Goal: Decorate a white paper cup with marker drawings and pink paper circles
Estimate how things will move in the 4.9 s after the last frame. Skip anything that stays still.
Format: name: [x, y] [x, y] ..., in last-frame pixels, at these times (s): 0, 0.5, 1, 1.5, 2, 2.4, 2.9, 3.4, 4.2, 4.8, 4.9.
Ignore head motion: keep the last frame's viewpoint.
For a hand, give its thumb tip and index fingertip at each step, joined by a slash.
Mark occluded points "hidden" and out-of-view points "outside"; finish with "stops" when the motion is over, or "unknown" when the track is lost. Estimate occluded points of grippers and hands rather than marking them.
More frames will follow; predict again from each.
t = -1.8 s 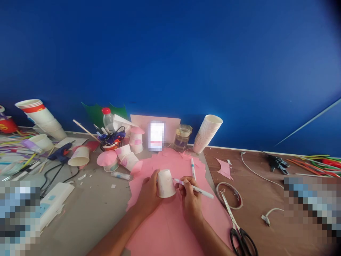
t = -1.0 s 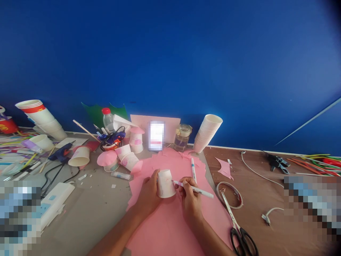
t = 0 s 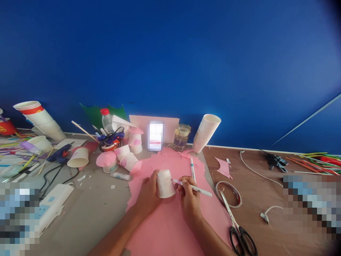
white marker with pink tip: [193, 188] [193, 187] [193, 188] [194, 188] [193, 187] [194, 187] [191, 196] [189, 201] [190, 200] stops
right hand: [182, 179]/[182, 184] [183, 179]/[183, 185] [183, 180]/[182, 185] [185, 179]/[183, 186] [183, 178]/[182, 184] [185, 178]/[183, 183] [181, 185]/[178, 184] [178, 190]/[174, 191] [178, 190]/[174, 192] [179, 188]/[175, 192] [180, 188]/[176, 192]

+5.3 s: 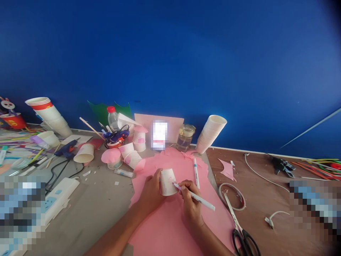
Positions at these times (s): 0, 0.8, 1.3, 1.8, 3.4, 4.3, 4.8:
white marker with pink tip: [195, 196] [197, 195] [190, 203] stops
right hand: [184, 186]/[180, 189] [186, 184]/[182, 189] [179, 191]/[176, 190] stops

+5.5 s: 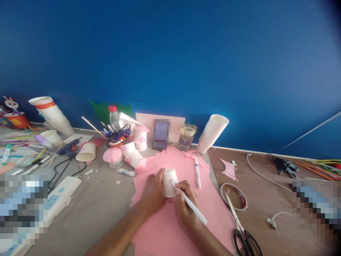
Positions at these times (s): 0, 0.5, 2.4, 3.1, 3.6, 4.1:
white paper cup with pink drawings: [170, 183] [170, 183] hidden [175, 179] [176, 179] [176, 176]
white marker with pink tip: [190, 203] [190, 203] [187, 191] [187, 190] [187, 189] [186, 187]
right hand: [178, 190]/[175, 189] [179, 190]/[176, 190] [180, 184]/[180, 174] [182, 181]/[181, 172] [188, 174]/[180, 171] [182, 177]/[181, 169]

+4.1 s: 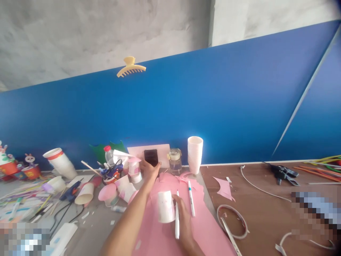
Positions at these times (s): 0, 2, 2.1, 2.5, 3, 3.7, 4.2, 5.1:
left hand: [159, 163]/[144, 160] [146, 174]/[151, 161] [144, 168]/[148, 155] [145, 180]/[153, 170] [144, 170]/[150, 157] [151, 196]/[151, 183] [167, 225]/[158, 194] [163, 217]/[157, 195]

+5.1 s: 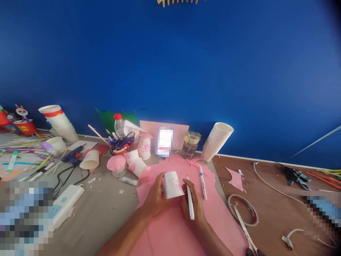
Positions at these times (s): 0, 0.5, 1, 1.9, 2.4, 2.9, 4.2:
white paper cup with pink drawings: [173, 185] [174, 187] [175, 186] [168, 181] [168, 181] [175, 194] [176, 199]
white marker with pink tip: [190, 200] [190, 200] [192, 202] [191, 202] [191, 203] [192, 201] [188, 213]
left hand: [177, 196]/[169, 174] [177, 198]/[169, 175] [174, 194]/[166, 172] [165, 189]/[171, 180] [166, 188]/[171, 184] [178, 197]/[178, 196] [160, 174]/[160, 180]
right hand: [184, 194]/[183, 181] [184, 192]/[182, 182] [185, 193]/[184, 182] [182, 194]/[182, 183] [183, 193]/[182, 183] [182, 194]/[184, 180] [178, 204]/[183, 189]

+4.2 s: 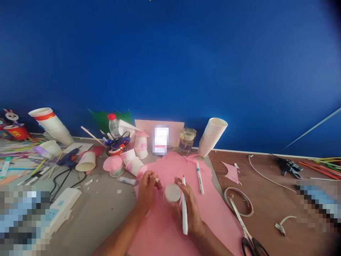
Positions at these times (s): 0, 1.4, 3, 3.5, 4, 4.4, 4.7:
white paper cup with pink drawings: [173, 196] [166, 219] [166, 219] [166, 219] [165, 218] [164, 192] [163, 187]
white marker with pink tip: [184, 208] [186, 193] [190, 199] [196, 186] [186, 188] [179, 189] [180, 187]
translucent marker cap: [157, 180] [166, 184] [171, 188] [186, 170] [183, 169] stops
left hand: [157, 172]/[157, 177] [168, 183]/[169, 183] [170, 185]/[174, 191] [151, 194]/[169, 176] [165, 218]/[178, 205] [157, 179]/[169, 179] [164, 182]/[163, 173]
right hand: [175, 200]/[179, 185] [177, 189]/[177, 190] [183, 190]/[178, 196] [191, 179]/[186, 177] unknown

